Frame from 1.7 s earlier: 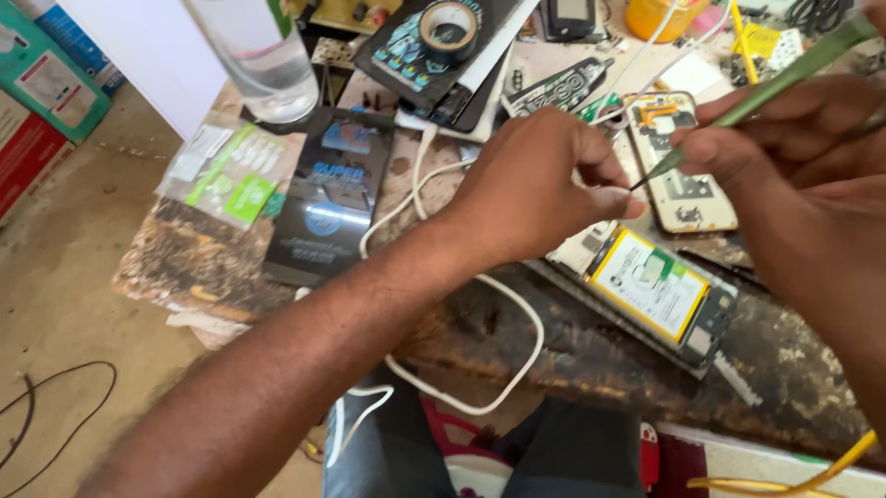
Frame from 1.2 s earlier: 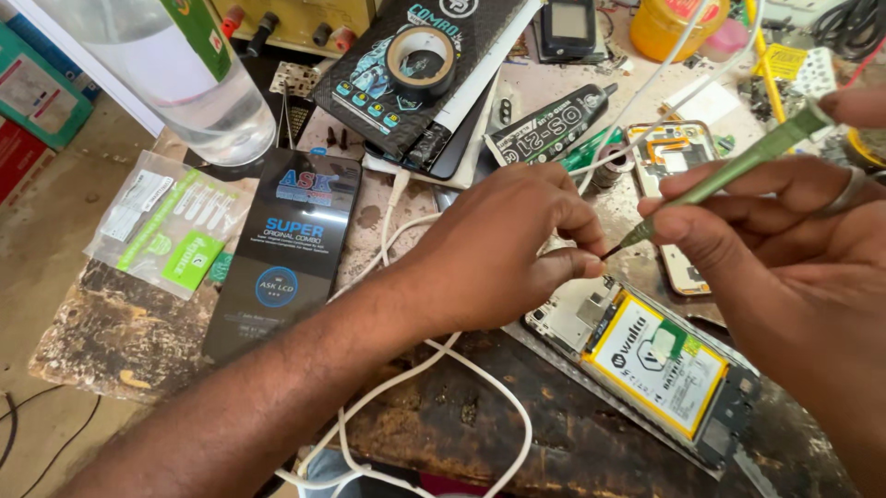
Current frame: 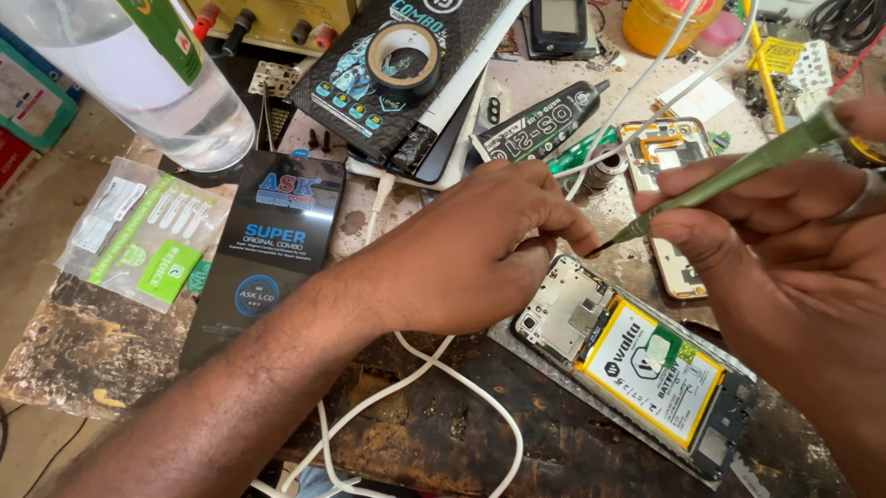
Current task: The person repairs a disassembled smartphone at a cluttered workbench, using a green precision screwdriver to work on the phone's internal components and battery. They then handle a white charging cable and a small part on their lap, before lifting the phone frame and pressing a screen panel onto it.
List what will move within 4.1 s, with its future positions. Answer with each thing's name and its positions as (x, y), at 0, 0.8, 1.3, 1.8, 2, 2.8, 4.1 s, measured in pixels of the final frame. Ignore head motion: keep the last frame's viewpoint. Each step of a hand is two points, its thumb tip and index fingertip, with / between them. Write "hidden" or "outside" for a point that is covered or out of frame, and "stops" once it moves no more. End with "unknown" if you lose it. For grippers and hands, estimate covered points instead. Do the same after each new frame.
green precision screwdriver: (720, 181) (647, 209) (643, 213) (639, 221) (634, 228) (655, 241) (619, 238)
left hand: (541, 251)/(584, 256) (534, 276)/(571, 276) (529, 276)/(565, 280) (527, 277)/(560, 284) (522, 279)/(554, 282) (537, 378)/(584, 207) (531, 375)/(570, 216)
right hand: (669, 213)/(684, 187) (622, 245)/(635, 227) (622, 251)/(633, 230) (618, 262)/(635, 220) (609, 264)/(665, 196) (599, 271)/(620, 232) (598, 282)/(596, 252)

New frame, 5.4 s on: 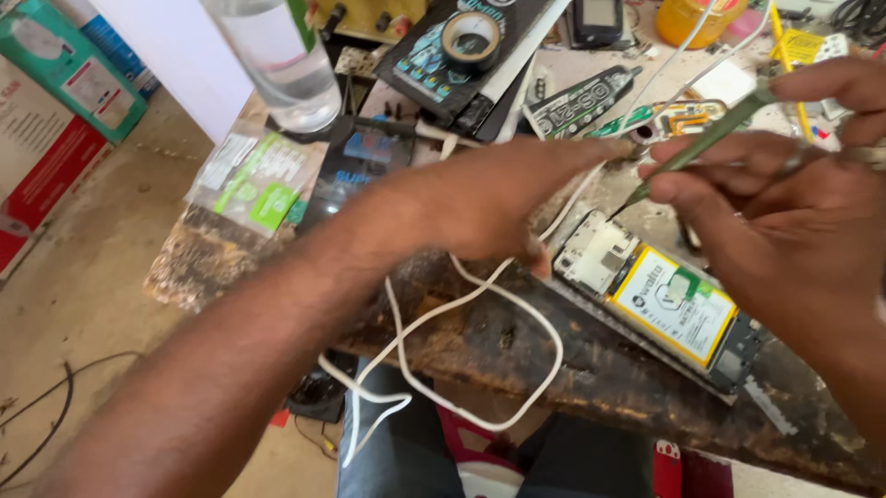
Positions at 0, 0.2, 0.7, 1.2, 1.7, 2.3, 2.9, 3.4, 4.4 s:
green precision screwdriver: (695, 148) (697, 199) (460, 324) (373, 319) (362, 331) (399, 312) (411, 304) (410, 305) (387, 315)
left hand: (556, 274)/(637, 135) (454, 268)/(464, 150) (283, 421)/(294, 371) (286, 419)/(284, 370) (299, 421)/(299, 369) (313, 422)/(309, 379) (321, 427)/(313, 377) (312, 440)/(293, 378) (314, 454)/(301, 387)
right hand: (668, 188)/(676, 176) (650, 230)/(646, 212) (456, 355)/(499, 276) (376, 347)/(411, 279) (367, 352)/(394, 289) (394, 333)/(430, 270) (406, 323)/(444, 255) (405, 322)/(446, 252) (386, 337)/(421, 262)

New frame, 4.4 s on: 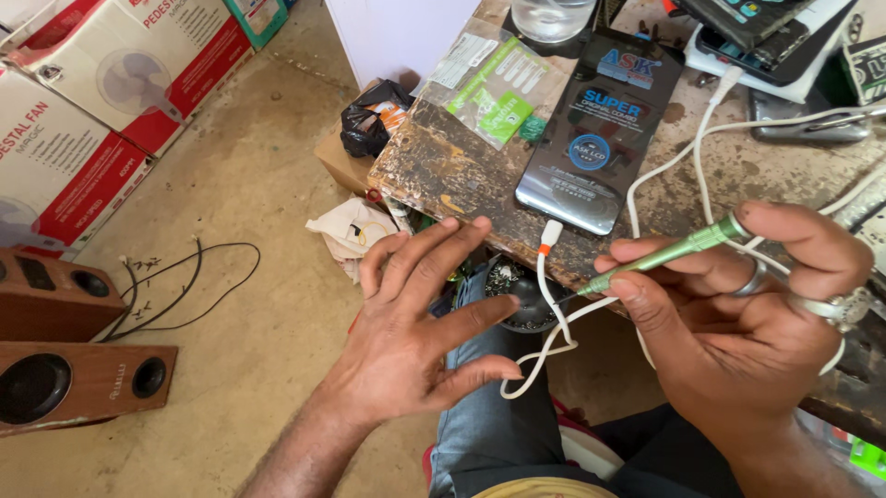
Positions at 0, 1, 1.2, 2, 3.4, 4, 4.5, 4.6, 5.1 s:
green precision screwdriver: (653, 260) (596, 254) (550, 247) (628, 237) (658, 225) (657, 226) (655, 225) (656, 225) (644, 231)
left hand: (521, 379)/(515, 311) (530, 373)/(474, 267) (535, 376)/(480, 266) (542, 338)/(506, 279) (540, 354)/(533, 293) (545, 363)/(507, 285) (549, 358)/(494, 289) (549, 354)/(492, 291) (535, 369)/(485, 303)
right hand: (634, 283)/(735, 209) (573, 274)/(654, 220) (544, 272)/(606, 217) (609, 259)/(675, 190) (626, 240)/(639, 224) (626, 242)/(637, 225) (629, 244)/(642, 225) (626, 244)/(640, 225) (616, 251)/(629, 227)

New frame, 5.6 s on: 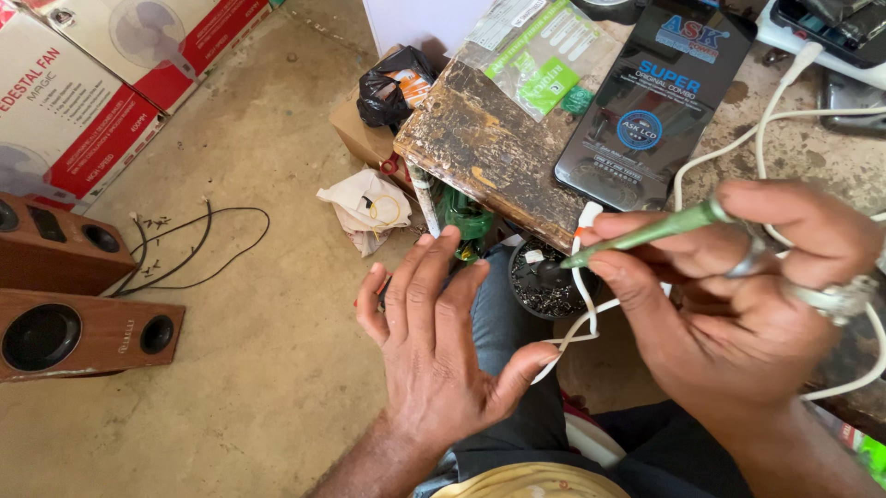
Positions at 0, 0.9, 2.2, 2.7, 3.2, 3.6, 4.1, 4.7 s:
green precision screwdriver: (641, 235) (592, 248) (717, 212) (614, 244) (619, 239) (584, 251) (629, 236) (632, 237)
left hand: (556, 345)/(474, 264) (551, 346)/(472, 265) (551, 295)/(549, 269) (455, 277)/(483, 234) (471, 294)/(499, 262) (460, 294)/(489, 254) (484, 295)/(501, 260) (490, 298)/(502, 263)
right hand: (618, 259)/(723, 193) (574, 273)/(665, 209) (666, 229)/(679, 211) (591, 269)/(664, 212) (589, 262)/(680, 199) (566, 274)/(624, 219) (605, 264)/(691, 199) (607, 263)/(689, 191)

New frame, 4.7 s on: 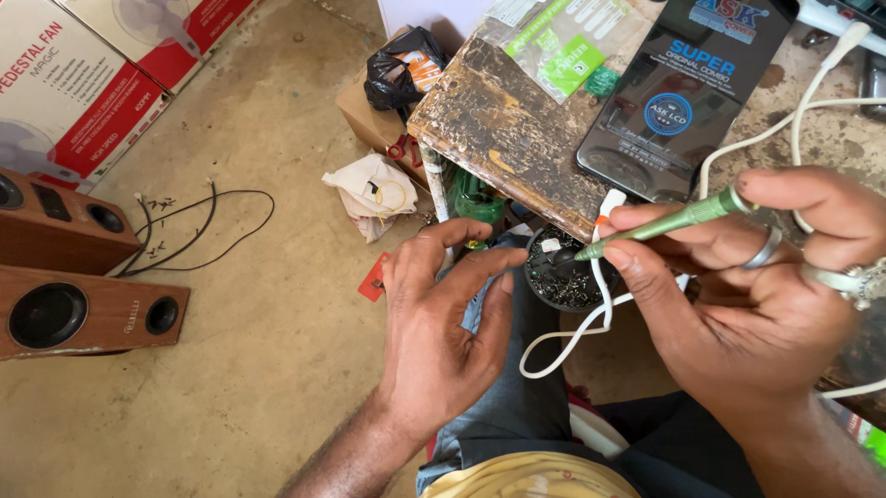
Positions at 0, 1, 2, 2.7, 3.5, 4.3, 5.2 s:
green precision screwdriver: (656, 228) (640, 230) (732, 220) outside outside outside outside
left hand: (502, 287)/(517, 251) (469, 261)/(481, 214) (586, 279)/(573, 254) outside outside outside outside
right hand: (629, 254)/(721, 180) (614, 251)/(675, 192) (679, 235)/(691, 206) outside outside outside outside

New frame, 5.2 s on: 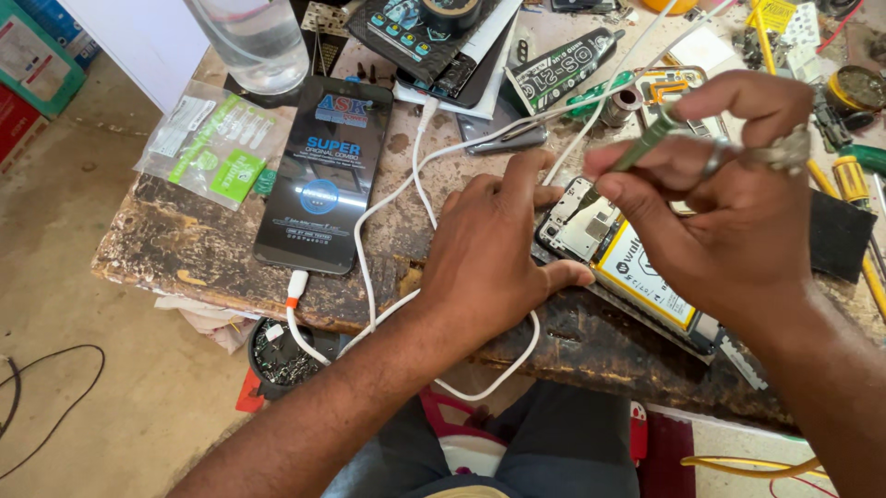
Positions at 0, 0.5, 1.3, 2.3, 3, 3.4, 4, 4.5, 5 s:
green precision screwdriver: (631, 155) (633, 156) (797, 54) (769, 167) stops
opened smartphone with yellow-edged battery: (635, 263) (633, 265) (642, 267) (655, 251) (671, 254) (657, 247) (683, 228) (706, 187) (650, 180)
left hand: (588, 283)/(547, 156) (585, 281)/(544, 154) (580, 282)/(552, 170) (619, 228)/(588, 166) (625, 228)/(626, 199) (630, 183)/(634, 164) (688, 171)/(701, 143) (710, 206)/(688, 160) (623, 138)/(631, 122)
right hand: (600, 189)/(628, 177) (613, 181)/(692, 112) (735, 119)/(741, 120) (651, 324)/(721, 224) (719, 289)/(720, 246) (719, 283)/(705, 259) (689, 281)/(686, 255) (714, 257)/(754, 230) (716, 261)/(700, 229)

